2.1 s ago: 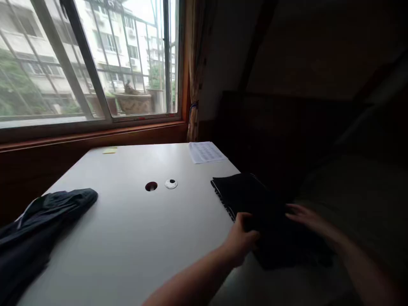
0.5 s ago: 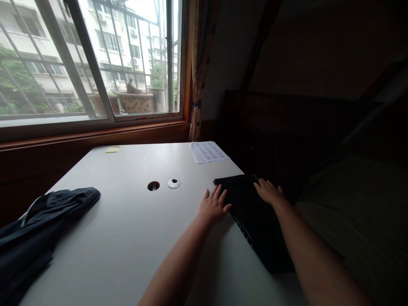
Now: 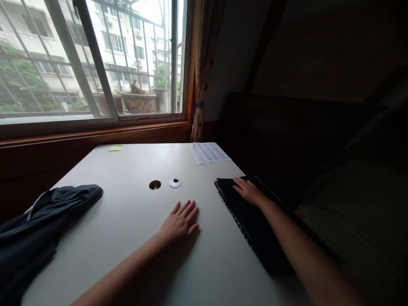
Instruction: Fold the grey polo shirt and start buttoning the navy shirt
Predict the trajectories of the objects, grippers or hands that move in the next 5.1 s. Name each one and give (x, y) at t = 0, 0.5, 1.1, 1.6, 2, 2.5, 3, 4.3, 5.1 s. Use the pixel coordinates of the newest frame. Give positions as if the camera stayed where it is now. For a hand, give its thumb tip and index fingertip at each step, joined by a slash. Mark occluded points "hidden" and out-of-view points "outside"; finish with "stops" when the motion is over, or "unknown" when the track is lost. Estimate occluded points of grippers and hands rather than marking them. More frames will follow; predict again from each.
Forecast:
left hand: (198, 227)/(199, 208) (152, 250)/(158, 226) stops
right hand: (236, 187)/(234, 180) (232, 184)/(231, 178) (230, 204)/(229, 190) (246, 221)/(238, 204) (249, 192)/(250, 184) (243, 188)/(242, 180) (246, 185)/(249, 180) (261, 195)/(266, 189) (285, 221)/(281, 204)

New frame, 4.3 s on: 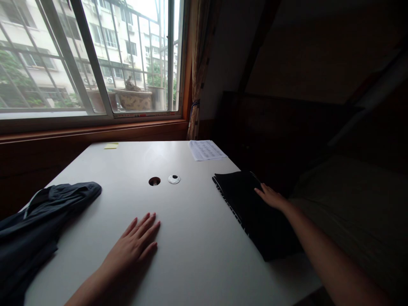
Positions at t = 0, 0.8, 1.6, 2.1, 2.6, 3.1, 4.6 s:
grey polo shirt with white trim: (55, 207) (55, 207) (55, 207) (15, 238) (11, 242) (127, 247) (144, 252)
left hand: (154, 245)/(160, 223) (154, 244)/(161, 223) (152, 243)/(160, 223) (41, 220)/(38, 208) (73, 212)/(73, 208) (164, 277)/(169, 280) (143, 246)/(152, 218)
right hand: (256, 189)/(260, 183) (278, 210)/(274, 196) (212, 251)/(206, 226) (203, 245)/(197, 225) unknown

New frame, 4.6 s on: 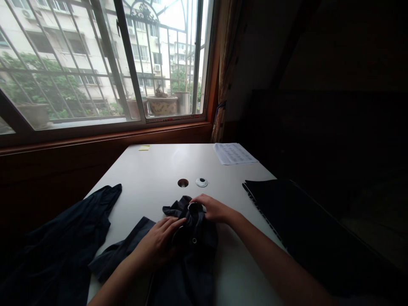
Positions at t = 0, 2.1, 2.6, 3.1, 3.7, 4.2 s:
grey polo shirt with white trim: (178, 251) (197, 255) (214, 266) (193, 208) (186, 213) (187, 213)
left hand: (178, 245)/(186, 220) (155, 276)/(163, 267) unknown
right hand: (200, 217)/(190, 205) (254, 238)/(246, 217) (294, 285)/(285, 281) (246, 148)/(243, 141) (215, 248)/(219, 252) (208, 232)/(205, 229)

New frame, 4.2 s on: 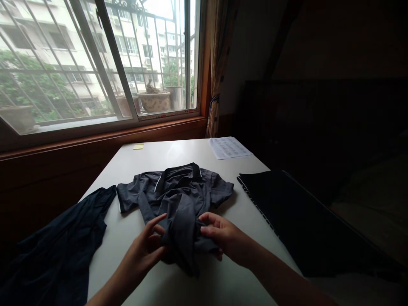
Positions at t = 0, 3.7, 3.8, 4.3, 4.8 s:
grey polo shirt with white trim: (180, 211) (185, 249) (186, 252) (191, 256) (192, 251)
right hand: (202, 228)/(200, 224) (275, 294)/(262, 285) outside/(276, 305) (249, 234)/(244, 234) (207, 187)/(196, 185)

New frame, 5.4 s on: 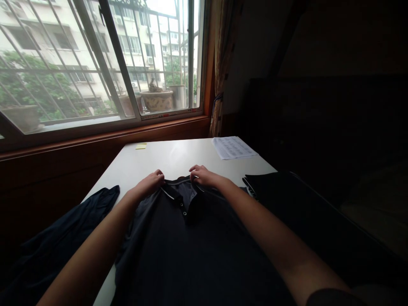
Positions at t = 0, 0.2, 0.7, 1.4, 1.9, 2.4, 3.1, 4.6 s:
grey polo shirt with white trim: (194, 245) (195, 243) (195, 243) (193, 243) (193, 243) (195, 246) (190, 261) (188, 251)
left hand: (164, 182)/(163, 184) (166, 184)/(166, 184) (177, 198)/(177, 196) (178, 194)/(177, 193) (173, 193)/(173, 185) (167, 194)/(169, 183) (163, 203)/(166, 204) (173, 225)/(179, 226)
right hand: (195, 181)/(191, 181) (191, 183)/(188, 183) (196, 187)/(187, 186) (184, 189)/(183, 186) (205, 190)/(200, 184) (217, 195)/(214, 186) (210, 204)/(204, 197) (196, 233)/(191, 233)

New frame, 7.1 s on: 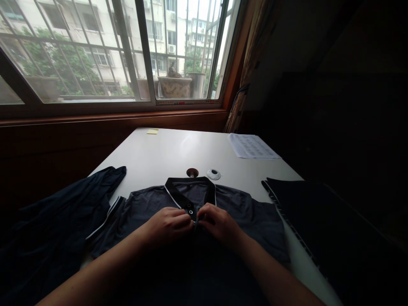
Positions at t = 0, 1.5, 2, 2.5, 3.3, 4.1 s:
right hand: (200, 222)/(199, 219) (197, 228)/(195, 225) (197, 224)/(196, 226) (197, 226)/(197, 227) (200, 220)/(199, 220) (204, 213)/(198, 211)

